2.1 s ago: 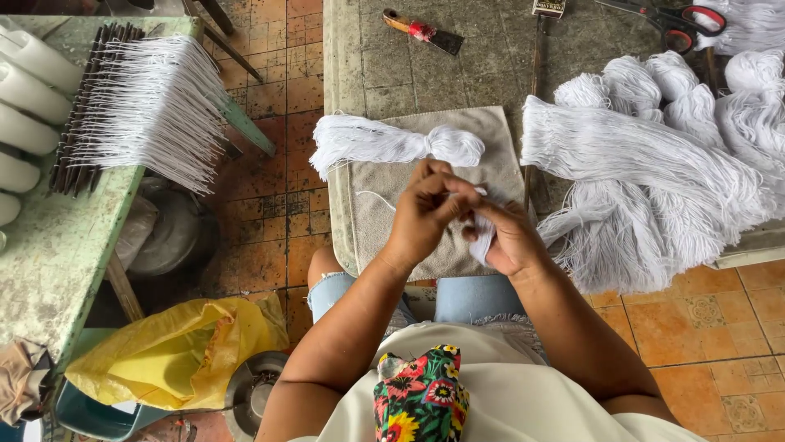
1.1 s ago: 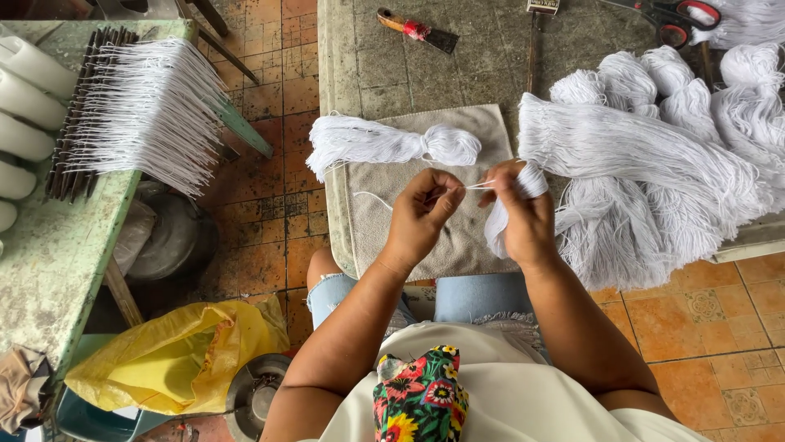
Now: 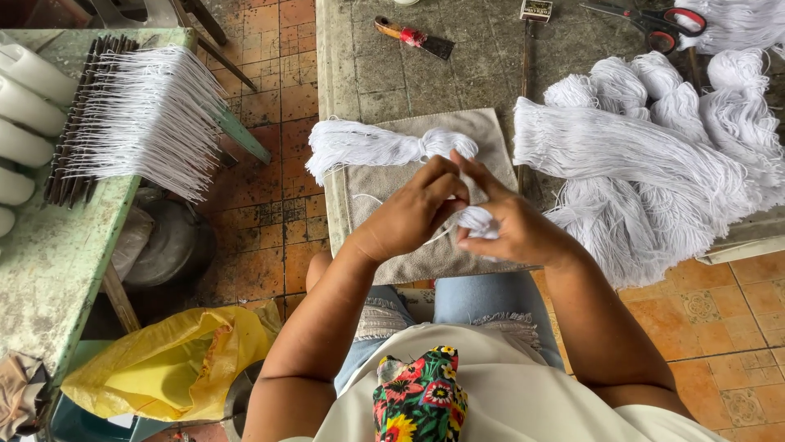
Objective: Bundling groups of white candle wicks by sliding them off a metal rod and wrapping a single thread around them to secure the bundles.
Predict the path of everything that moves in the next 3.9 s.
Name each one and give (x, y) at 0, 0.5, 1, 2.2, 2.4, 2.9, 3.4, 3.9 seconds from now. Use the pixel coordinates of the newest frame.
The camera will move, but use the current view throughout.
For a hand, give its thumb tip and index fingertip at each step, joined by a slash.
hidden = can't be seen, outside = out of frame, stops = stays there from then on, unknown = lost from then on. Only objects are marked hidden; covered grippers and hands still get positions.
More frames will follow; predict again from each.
metal rod strung with white wicks: (574, 141) (574, 141) (606, 145) (260, 119) (319, 176) (327, 188) (322, 192) (330, 198)
bunch of looped white wicks: (481, 225) (561, 148) outside (544, 149) (527, 157) (528, 160) (532, 158) (511, 173)
left hand: (467, 209)/(464, 202) (509, 184)/(524, 177) (524, 177)/(529, 135) (208, 101)/(217, 72) (261, 171)/(271, 148) (285, 186)/(297, 164) (280, 184)/(292, 161) (301, 185)/(314, 162)
right hand: (461, 245)/(458, 235) (622, 119)/(598, 101) outside (587, 44)/(583, 44) (568, 48)/(558, 47) (578, 45)/(566, 43) (570, 65)/(552, 52) (500, 127)/(492, 108)

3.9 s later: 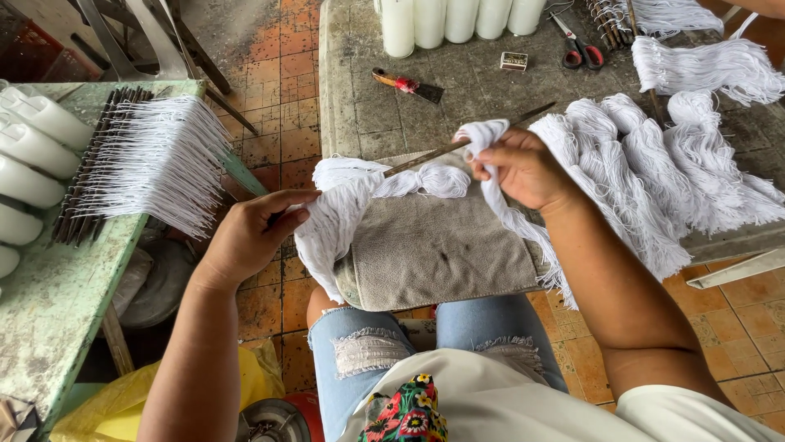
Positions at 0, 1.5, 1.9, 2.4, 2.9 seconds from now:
metal rod strung with white wicks: (337, 211) (331, 143) (342, 148) (347, 156) (355, 160)
bunch of looped white wicks: (497, 196) (508, 98) (503, 116) (509, 118) (506, 129)
left hand: (305, 210)/(317, 189) (252, 122)/(264, 94) (263, 128)/(274, 100) (270, 136)/(282, 108) (280, 142)/(290, 114)
right hand: (484, 156)/(476, 140) (512, 55)/(505, 41) (503, 60)/(499, 52) (519, 58)/(509, 55) (502, 79)/(509, 55)

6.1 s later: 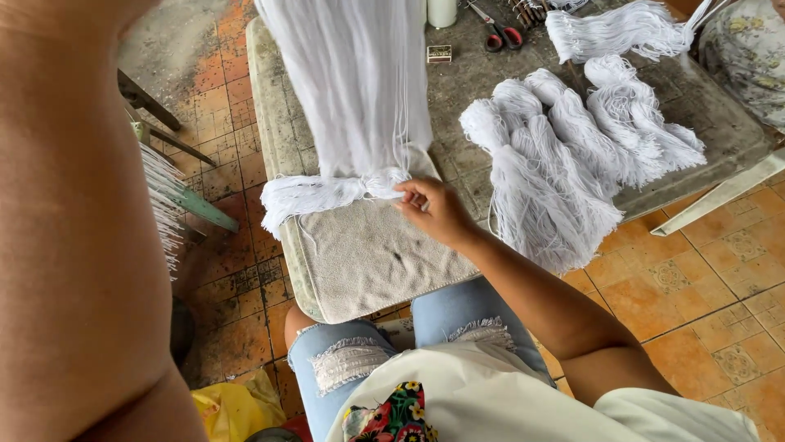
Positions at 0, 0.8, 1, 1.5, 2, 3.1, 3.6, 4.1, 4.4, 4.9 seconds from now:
metal rod strung with white wicks: hidden (451, 97) (490, 119) (497, 115) (491, 119) stops
single white wick: hidden hidden hidden hidden hidden (475, 169) (419, 200) (412, 226) (416, 243) (411, 212)
right hand: (399, 205)/(400, 197) (482, 233)/(472, 251) (486, 249)/(469, 261) (480, 249)/(502, 246) (441, 221)/(439, 210) (557, 153)/(563, 150) (431, 206)/(426, 196) (496, 194)/(498, 192) (503, 193)/(505, 196) (518, 176)/(516, 170)

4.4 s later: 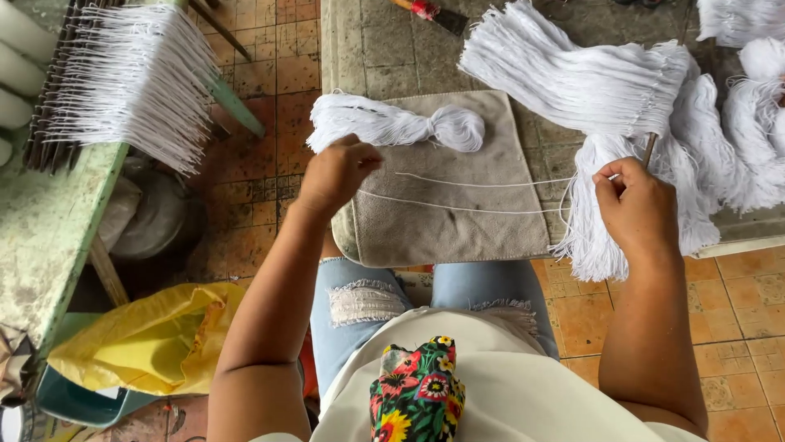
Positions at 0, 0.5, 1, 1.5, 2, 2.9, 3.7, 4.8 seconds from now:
single white wick: (485, 209) (493, 174) (482, 183) (489, 188) (456, 193) (438, 216) (465, 194) (581, 197)
left hand: (380, 163)/(377, 162) (384, 173)/(380, 174) (357, 186)/(355, 186) (361, 195)/(356, 191) (345, 179)/(337, 181) (471, 220)/(473, 212) (461, 200)/(456, 201) (458, 208)/(461, 204)
right hand: (601, 180)/(600, 184) (633, 166)/(634, 159) (622, 164)/(621, 157) (642, 168)/(638, 153) (526, 181)/(541, 172) (455, 207)/(436, 202) (472, 194)/(474, 191) outside/(784, 146)

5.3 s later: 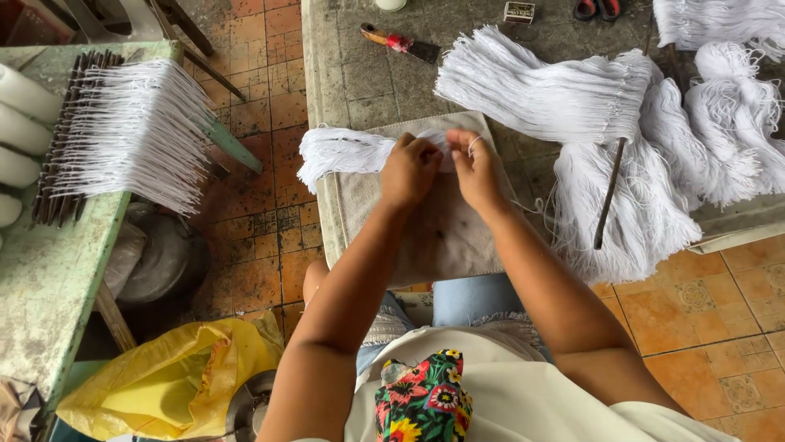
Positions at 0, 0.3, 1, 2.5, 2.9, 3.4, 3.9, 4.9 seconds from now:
single white wick: (515, 200) (522, 204) (669, 185) (664, 196) (662, 197) (639, 249) (543, 235) (469, 247)
single white wick: hidden hidden (532, 166) (498, 210) (508, 209) (522, 186) (402, 205) (379, 212)
left hand: (439, 156)/(433, 155) (433, 153)/(430, 156) (426, 140)/(431, 134) (394, 207)/(388, 204) (422, 219)/(416, 218) (358, 192)/(356, 188) (447, 212)/(455, 193) (453, 220)/(454, 216)
right hand: (451, 152)/(446, 138) (444, 157)/(440, 147) (741, 140)/(723, 151) (631, 196)/(630, 197) (628, 193)/(627, 198) (728, 183)/(728, 184) (447, 216)/(445, 213) (459, 216)/(455, 213)

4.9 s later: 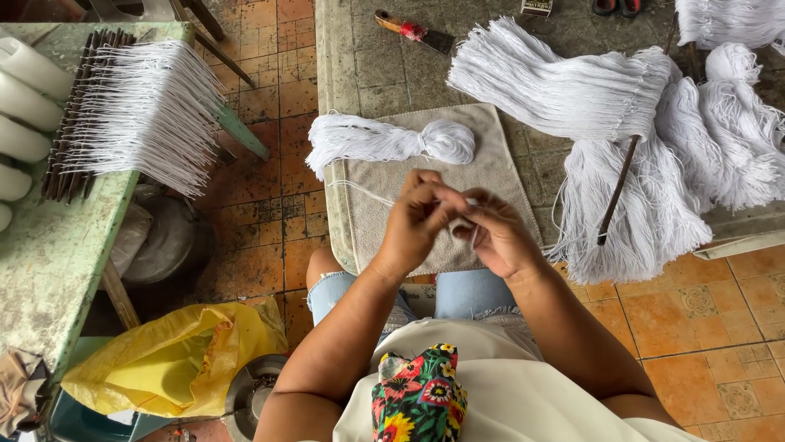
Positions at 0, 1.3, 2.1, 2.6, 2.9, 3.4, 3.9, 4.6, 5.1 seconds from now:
single white wick: (476, 239) (540, 244) hidden hidden hidden hidden hidden hidden hidden
single white wick: (386, 200) (465, 224) (535, 206) (527, 210) (538, 196) (563, 163) (653, 191) (652, 193) (607, 196)
single white wick: hidden hidden hidden (458, 131) (473, 147) (507, 184) (506, 219) (500, 214) (481, 227)
left hand: (462, 210)/(463, 207) (467, 200)/(468, 196) (451, 205)/(453, 203) (401, 171)/(422, 124) (404, 169)/(422, 124) (506, 200)/(505, 186) (370, 187)/(364, 188) (391, 207)/(387, 206) (374, 223)/(369, 222)
right hand: (467, 207)/(464, 205) (453, 262)/(447, 250) (571, 77)/(573, 74) (478, 126)/(476, 125) unknown

